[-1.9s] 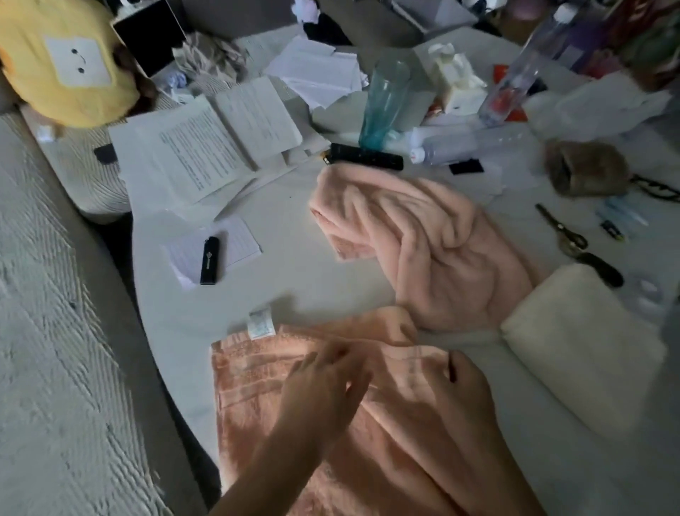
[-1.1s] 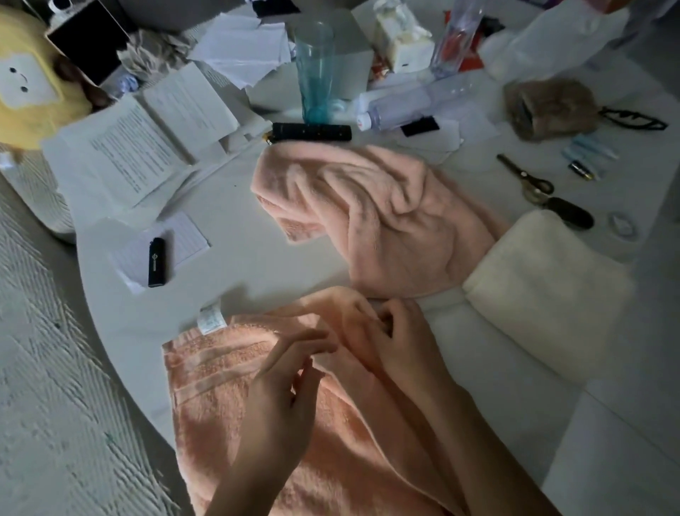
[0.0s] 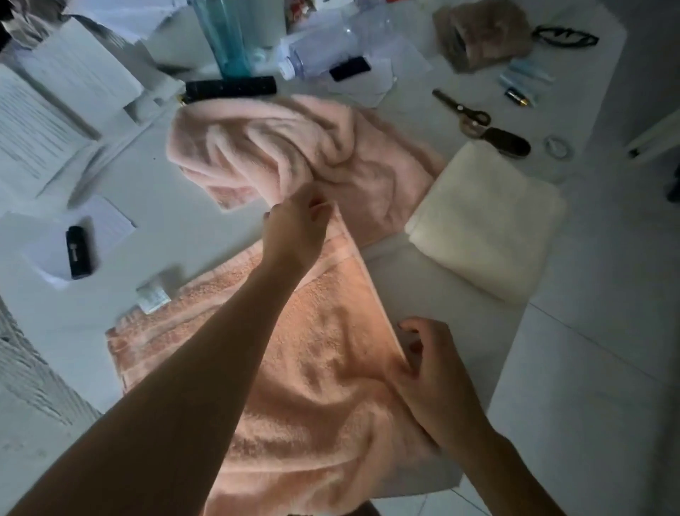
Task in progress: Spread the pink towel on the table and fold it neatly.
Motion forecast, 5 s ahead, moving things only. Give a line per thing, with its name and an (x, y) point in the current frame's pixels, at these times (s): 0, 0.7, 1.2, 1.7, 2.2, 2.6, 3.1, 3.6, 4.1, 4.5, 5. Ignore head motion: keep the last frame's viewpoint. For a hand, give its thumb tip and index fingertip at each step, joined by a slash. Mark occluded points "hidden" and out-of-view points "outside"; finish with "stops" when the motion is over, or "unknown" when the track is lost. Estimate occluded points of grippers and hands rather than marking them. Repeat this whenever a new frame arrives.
peach-pink towel: (292, 367) (298, 371) (295, 384) (287, 415) (294, 379) (296, 399) (300, 424) (295, 450) (282, 498) (265, 468) (251, 370)
left hand: (324, 205)/(323, 209) (302, 449)/(293, 404) outside outside outside/(221, 510) (248, 493)/(236, 482) outside outside outside outside (52, 374)/(66, 401)
right hand: (382, 359)/(395, 333) (474, 423)/(476, 445) (464, 433)/(460, 447) (485, 417)/(478, 422) (468, 439)/(462, 445) (468, 441)/(460, 445) (467, 444)/(458, 447) (464, 491)/(461, 499) (492, 507)/outside (480, 479)/(476, 482) (366, 258)/(364, 255)

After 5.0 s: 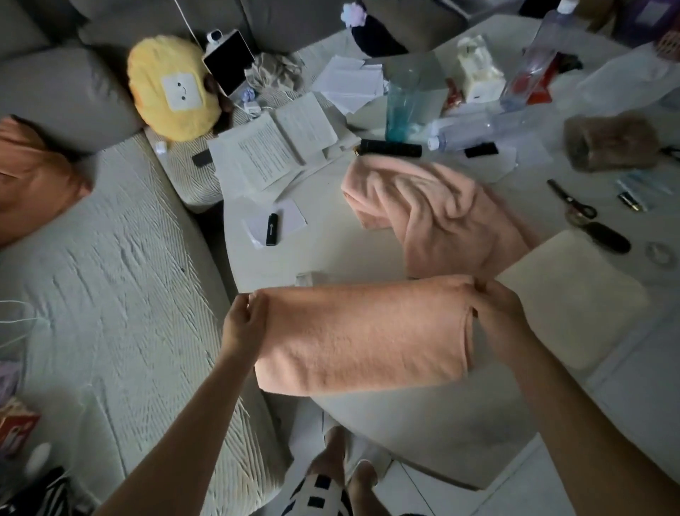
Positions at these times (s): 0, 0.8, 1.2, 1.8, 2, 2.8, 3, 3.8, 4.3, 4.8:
peach-pink towel: (363, 335) (351, 332) (356, 327) (365, 336) (369, 343) (371, 341) (369, 342) (368, 356) (363, 391) (374, 378)
left hand: (262, 293)/(262, 311) (282, 301)/(270, 308) (278, 295)/(272, 324) (276, 370)/(281, 379) (286, 384)/(287, 391) (340, 329)/(322, 296) (317, 328)/(301, 302) (290, 369)/(281, 359) (296, 438)/(304, 424) (293, 399)/(320, 381)
right hand: (461, 289)/(459, 288) (436, 323)/(446, 322) (459, 306)/(459, 311) (470, 353)/(472, 362) (474, 358)/(472, 364) (432, 322)/(446, 288) (444, 321)/(464, 295) (451, 406)/(490, 388) (360, 479)/(372, 472) (403, 471)/(399, 431)

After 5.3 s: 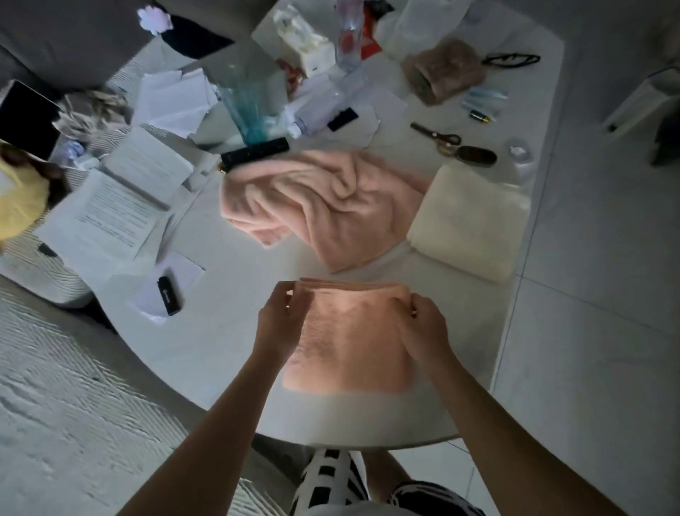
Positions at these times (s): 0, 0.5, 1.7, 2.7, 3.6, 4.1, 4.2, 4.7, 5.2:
peach-pink towel: (351, 336) (350, 336) (333, 341) (331, 341) (336, 334) (333, 335) (333, 335) (331, 334) (338, 335)
left hand: (306, 288)/(304, 291) (301, 295)/(301, 304) (297, 335)/(286, 338) (293, 345)/(288, 353) (275, 326)/(276, 319) (287, 318)/(282, 305) (290, 319)/(269, 301) (296, 327)/(308, 333) (291, 322)/(296, 321)
right hand: (394, 300)/(401, 315) (386, 306)/(387, 296) (299, 297)/(295, 287) (295, 287)/(298, 289) (293, 327)/(297, 324) (303, 322)/(302, 321) (300, 323)/(303, 323) (292, 320)/(293, 316) (371, 315)/(396, 291)

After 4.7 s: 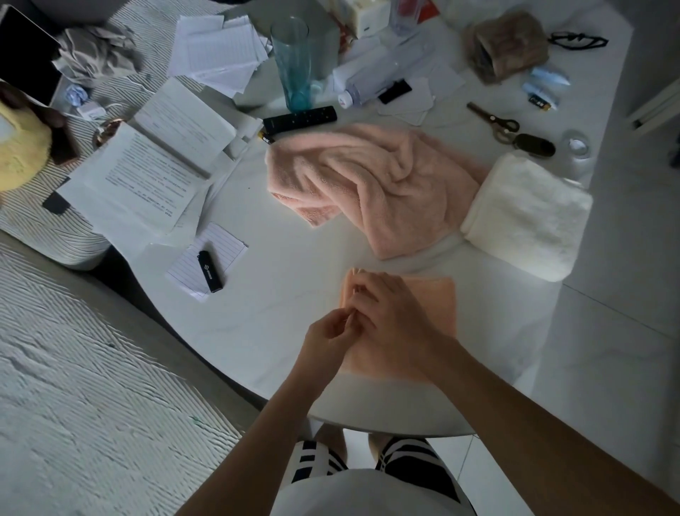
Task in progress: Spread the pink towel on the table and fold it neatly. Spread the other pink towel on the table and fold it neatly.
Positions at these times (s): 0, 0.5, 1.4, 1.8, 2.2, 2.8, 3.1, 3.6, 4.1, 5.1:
peach-pink towel: (399, 328) (395, 326) (404, 330) (490, 263) (551, 208) (547, 206) (542, 209) stops
pale pink towel: (376, 184) (376, 184) (376, 184) (376, 184) (376, 184) (376, 184) (374, 185) (406, 190) (368, 283) (380, 321)
left hand: (359, 316)/(368, 323) (344, 309)/(350, 308) (351, 308)/(350, 323) (421, 258)/(441, 269) (503, 185)/(480, 193) (519, 206)/(520, 177) (421, 178)/(412, 143) (395, 189)/(393, 196) (360, 282)/(343, 266) (369, 368)/(368, 385)
right hand: (354, 309)/(353, 304) (425, 307)/(451, 284) (457, 320)/(448, 347) (548, 241)/(537, 268) (582, 226)/(580, 229) (541, 221)/(570, 190) (564, 208)/(581, 196) (406, 200)/(393, 206) (409, 304)/(432, 288) (447, 296)/(454, 279)

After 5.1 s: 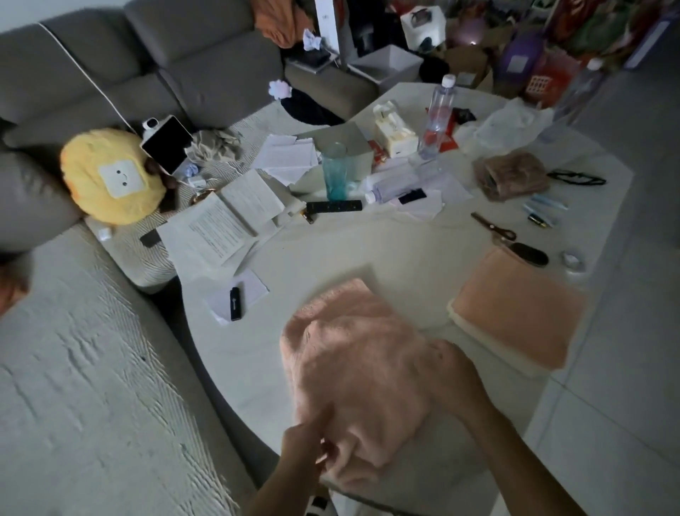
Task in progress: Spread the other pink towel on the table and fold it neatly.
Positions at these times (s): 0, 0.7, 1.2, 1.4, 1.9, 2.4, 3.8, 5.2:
pale pink towel: (356, 372) (336, 377) (352, 388) (345, 396) (343, 328) (380, 186) (347, 347) (351, 339)
left hand: (335, 411)/(333, 431) (293, 378)/(308, 375) (309, 427)/(316, 416) (283, 430)/(300, 411) (242, 284)/(248, 266) (204, 109)/(201, 106) (319, 325)/(322, 300) (321, 321)/(322, 312)
right hand: (412, 359)/(426, 349) (387, 357)/(397, 372) (440, 321)/(442, 316) (457, 346)/(454, 340) (482, 239)/(469, 210) (579, 109)/(558, 89) (392, 304)/(406, 302) (418, 313)/(415, 307)

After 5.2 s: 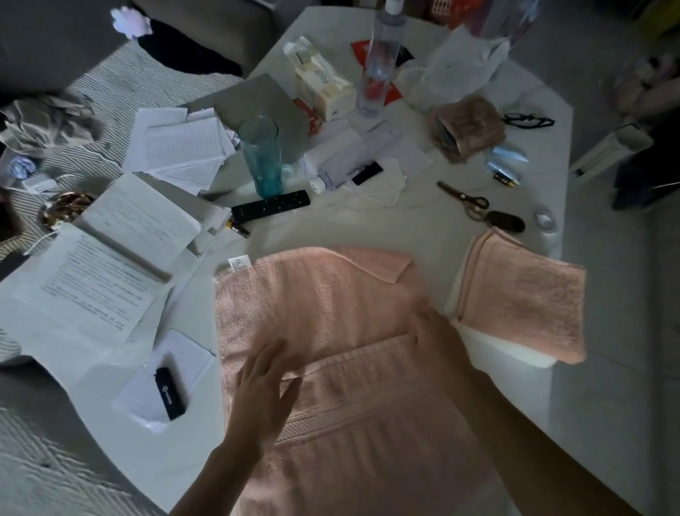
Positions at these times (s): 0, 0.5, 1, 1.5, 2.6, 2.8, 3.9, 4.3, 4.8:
pale pink towel: (345, 388) (340, 382) (342, 385) (345, 394) (327, 353) (325, 353) (352, 415) (355, 431) (349, 419)
left hand: (302, 379)/(299, 363) (282, 388)/(285, 377) (282, 357)/(283, 357) (241, 377)/(243, 386) (214, 285)/(208, 292) (228, 343)/(214, 335) outside (346, 473)/(324, 426) (312, 469)/(282, 429)
right hand: (418, 333)/(410, 323) (391, 273)/(383, 272) (415, 339)/(405, 325) (423, 346)/(411, 330) (382, 246)/(384, 237) (389, 310)/(400, 274) (485, 447)/(491, 462) (383, 461)/(377, 409) (330, 431)/(325, 378)

